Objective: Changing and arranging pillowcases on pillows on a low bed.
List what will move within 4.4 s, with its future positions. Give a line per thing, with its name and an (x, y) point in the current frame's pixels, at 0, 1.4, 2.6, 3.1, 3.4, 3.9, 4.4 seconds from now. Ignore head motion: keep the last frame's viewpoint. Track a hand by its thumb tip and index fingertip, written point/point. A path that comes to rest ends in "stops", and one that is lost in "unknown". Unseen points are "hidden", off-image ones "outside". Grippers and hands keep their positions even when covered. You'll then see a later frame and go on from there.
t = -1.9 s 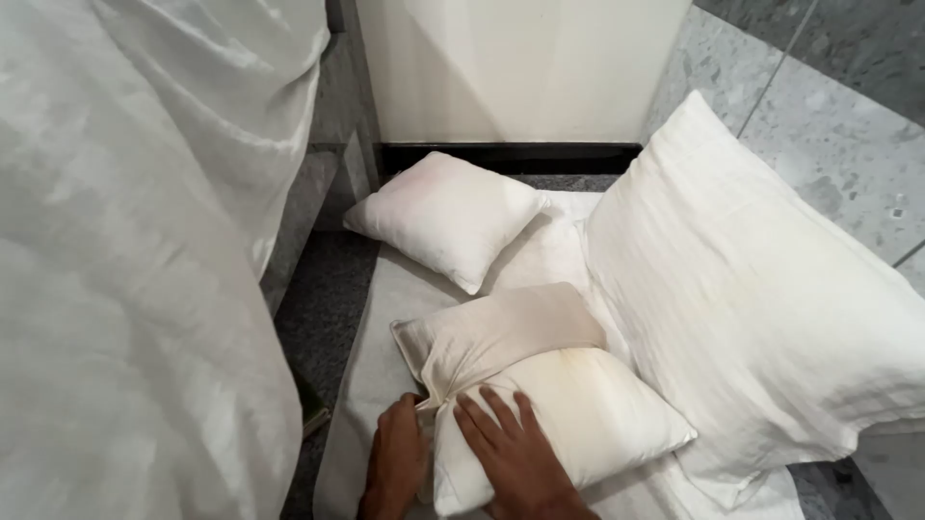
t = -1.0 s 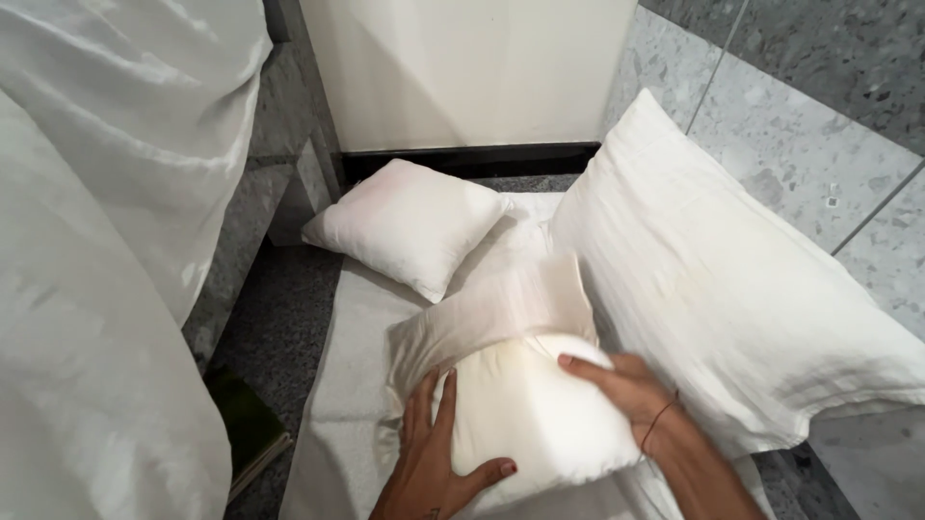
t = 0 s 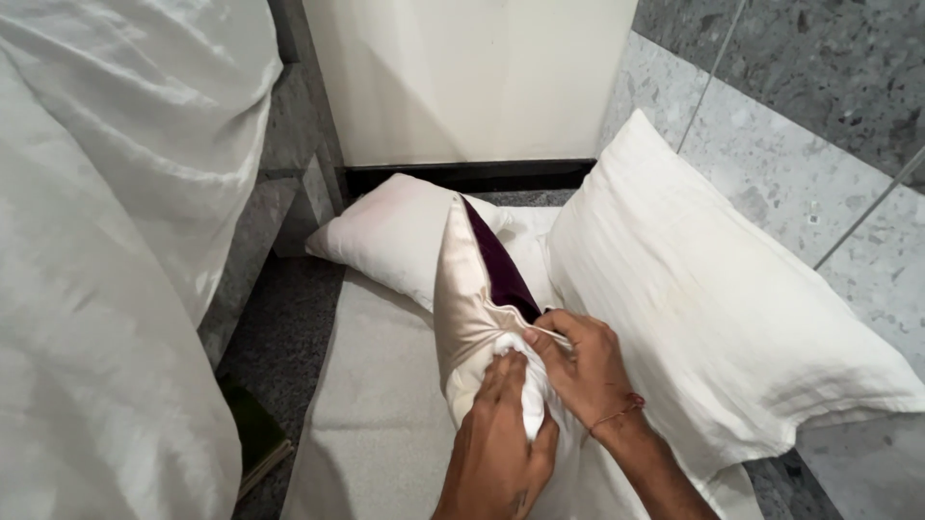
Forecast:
beige satin cushion cover with purple side: (477, 289) (517, 288) (475, 352) (478, 355) (478, 359) (469, 358) (472, 346)
cream-white cushion insert: (499, 383) (546, 393) (534, 433) (536, 427) (530, 432) (533, 423) (515, 421)
left hand: (550, 418)/(518, 353) (478, 357)/(508, 350) (480, 417)/(456, 372) (416, 432)/(407, 384) (418, 437)/(400, 405) (420, 459)/(416, 452) (422, 430)/(414, 379)
right hand: (528, 332)/(540, 333) (579, 386)/(608, 335) (593, 425)/(597, 439) (488, 457)/(512, 400) (436, 489)/(426, 444) (465, 502)/(458, 419) (532, 401)/(560, 356)

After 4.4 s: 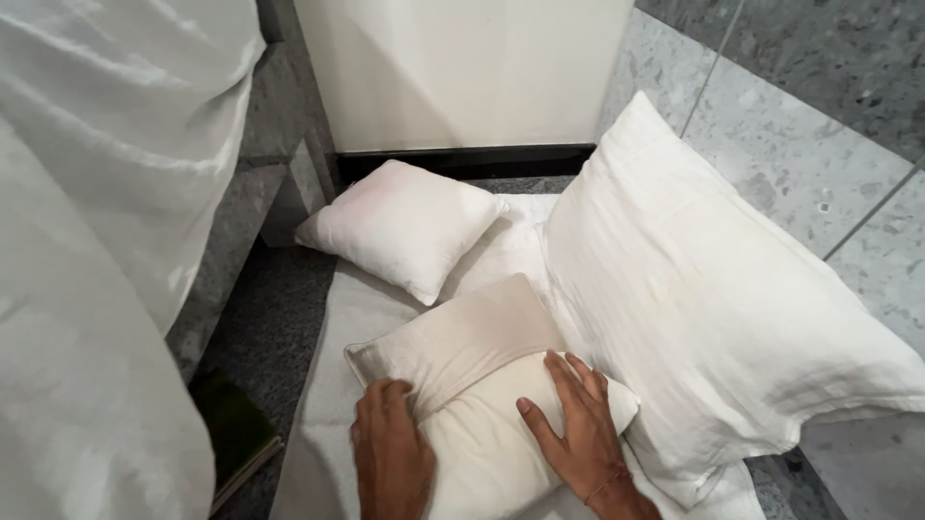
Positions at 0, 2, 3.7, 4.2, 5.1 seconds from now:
cream-white cushion insert: (506, 426) (510, 431) (505, 405) (502, 401) (512, 405)
right hand: (523, 404)/(552, 356) (448, 491)/(435, 454) (437, 458)/(414, 417) (448, 462)/(419, 417) (437, 451)/(422, 414)

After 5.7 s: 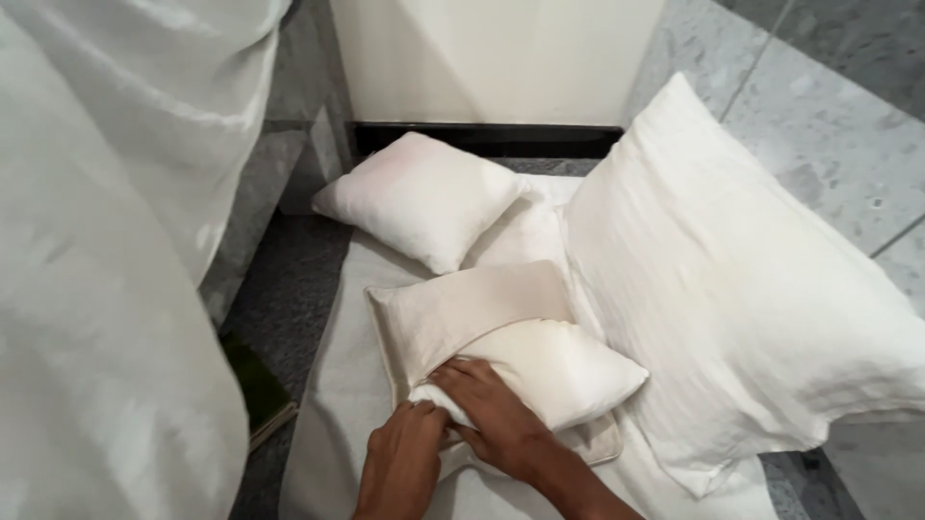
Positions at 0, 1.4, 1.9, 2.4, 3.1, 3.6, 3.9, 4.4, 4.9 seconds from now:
beige satin cushion cover with purple side: (474, 315) (462, 299) (457, 312) (454, 320) (462, 330) (458, 331) stops
cream-white cushion insert: (532, 370) (446, 352) (451, 358) (424, 383) (427, 395) (430, 387) stops
left hand: (428, 436)/(439, 423) (479, 458)/(483, 432) unknown
right hand: (452, 428)/(433, 377) (518, 369)/(488, 353) (512, 408)/(506, 333) (501, 414)/(468, 399) (505, 434)/(488, 424) (514, 425)/(494, 424) stops

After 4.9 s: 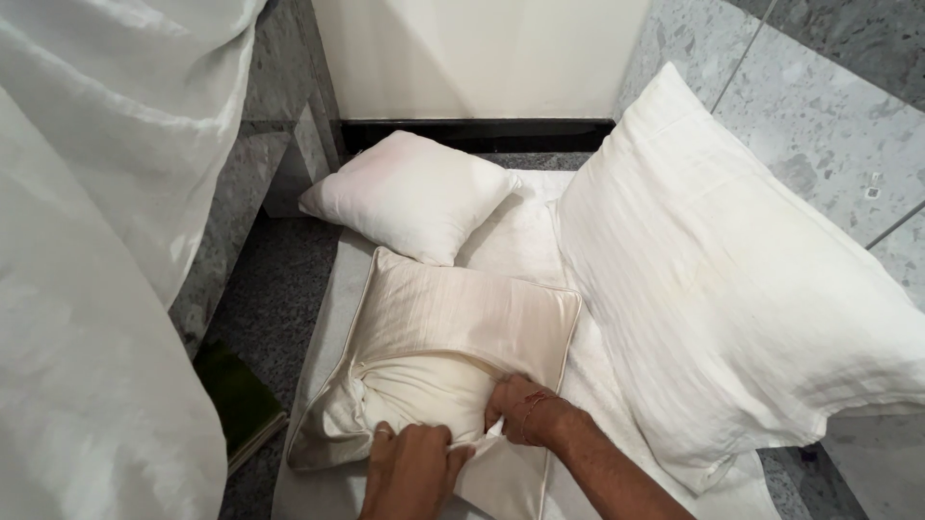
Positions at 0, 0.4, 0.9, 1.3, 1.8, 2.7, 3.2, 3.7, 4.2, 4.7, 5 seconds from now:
beige satin cushion cover with purple side: (451, 342) (447, 346) (453, 347) (463, 373) (482, 378) (492, 378) (483, 382) (490, 373) (480, 366) (481, 375) (481, 382)
cream-white cushion insert: (422, 393) (429, 386) (453, 381) (483, 391) (496, 384) (511, 371) (502, 370) (519, 363) (506, 372) (495, 381) (496, 386)
left hand: (466, 455)/(448, 445) (438, 474)/(432, 438) (481, 494)/(472, 438) (500, 455)/(505, 436) (497, 422)/(485, 414) (500, 420)/(474, 407) (473, 413)/(453, 387) (491, 377)/(496, 345) (511, 395)/(509, 392) (473, 402)/(468, 356) (454, 446)/(442, 383)
right hand: (517, 430)/(492, 430) (518, 429)/(493, 426) (539, 426)/(525, 411) (511, 438)/(556, 472) (516, 479)/(552, 444) (540, 425)/(558, 380) (538, 409)/(553, 378) (523, 404)/(531, 367) (500, 422)/(504, 390) (506, 411)/(519, 368) (538, 403)/(550, 375)

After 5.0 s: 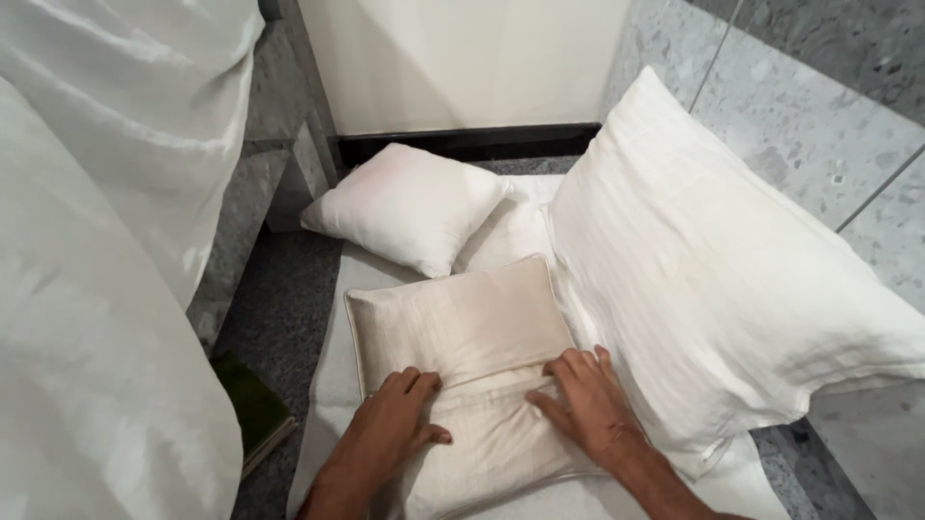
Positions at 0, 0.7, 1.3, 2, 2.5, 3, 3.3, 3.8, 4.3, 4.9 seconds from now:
beige satin cushion cover with purple side: (477, 380) (471, 375) (469, 366) (470, 384) (468, 385) (474, 379) (470, 376) (503, 367) (488, 371) (475, 364)
cream-white cushion insert: (491, 383) hidden hidden (488, 371) (486, 373) (483, 375) (532, 347) (562, 331) hidden hidden
left hand: (453, 442)/(439, 383) (442, 382)/(427, 386) (443, 364)/(425, 386) (407, 390)/(370, 388) (387, 461)/(377, 486) (381, 476)/(362, 458) (525, 393)/(522, 353) (559, 375)/(570, 381) (564, 380)/(560, 376) (572, 400)/(586, 394)
right hand: (533, 397)/(543, 370) (511, 375)/(520, 372) (506, 350)/(512, 363) (604, 411)/(610, 406) (612, 418)/(599, 426) (602, 432)/(600, 426) (602, 421)/(605, 399) (634, 386)/(624, 371) (626, 363)/(607, 355) (599, 370)/(591, 374)

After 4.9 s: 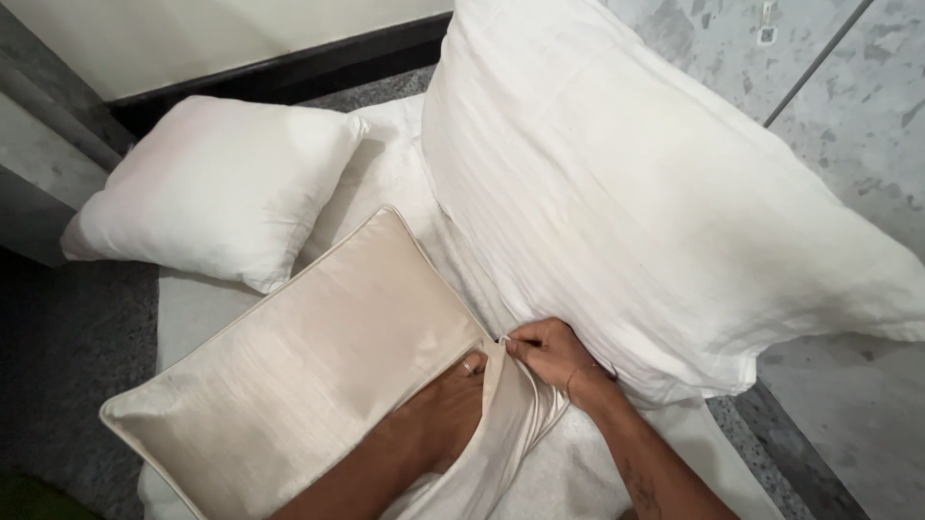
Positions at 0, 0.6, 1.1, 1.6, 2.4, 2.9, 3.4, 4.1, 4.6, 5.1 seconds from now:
beige satin cushion cover with purple side: (354, 390) (364, 397) (364, 396) (363, 400) (331, 459) (351, 425) (380, 413) (366, 406) (352, 421) (354, 418)
cream-white cushion insert: hidden (426, 375) hidden hidden (368, 429) (402, 440) (430, 421) (398, 399) (365, 377) (370, 394)
left hand: (479, 402)/(496, 387) (442, 401)/(457, 387) (470, 389)/(483, 374) (412, 427)/(442, 399) outside (258, 506)/(269, 501) (218, 515)/outside outside (292, 470)/(278, 423) (364, 438)/(351, 395)
right hand: (509, 348)/(502, 352) (507, 331)/(501, 332) (509, 331)/(508, 330) (519, 338)/(518, 340) (297, 515)/outside outside (293, 439)/(328, 442) (353, 461)/(396, 441) (425, 379)/(441, 368) (384, 451)/(397, 402)

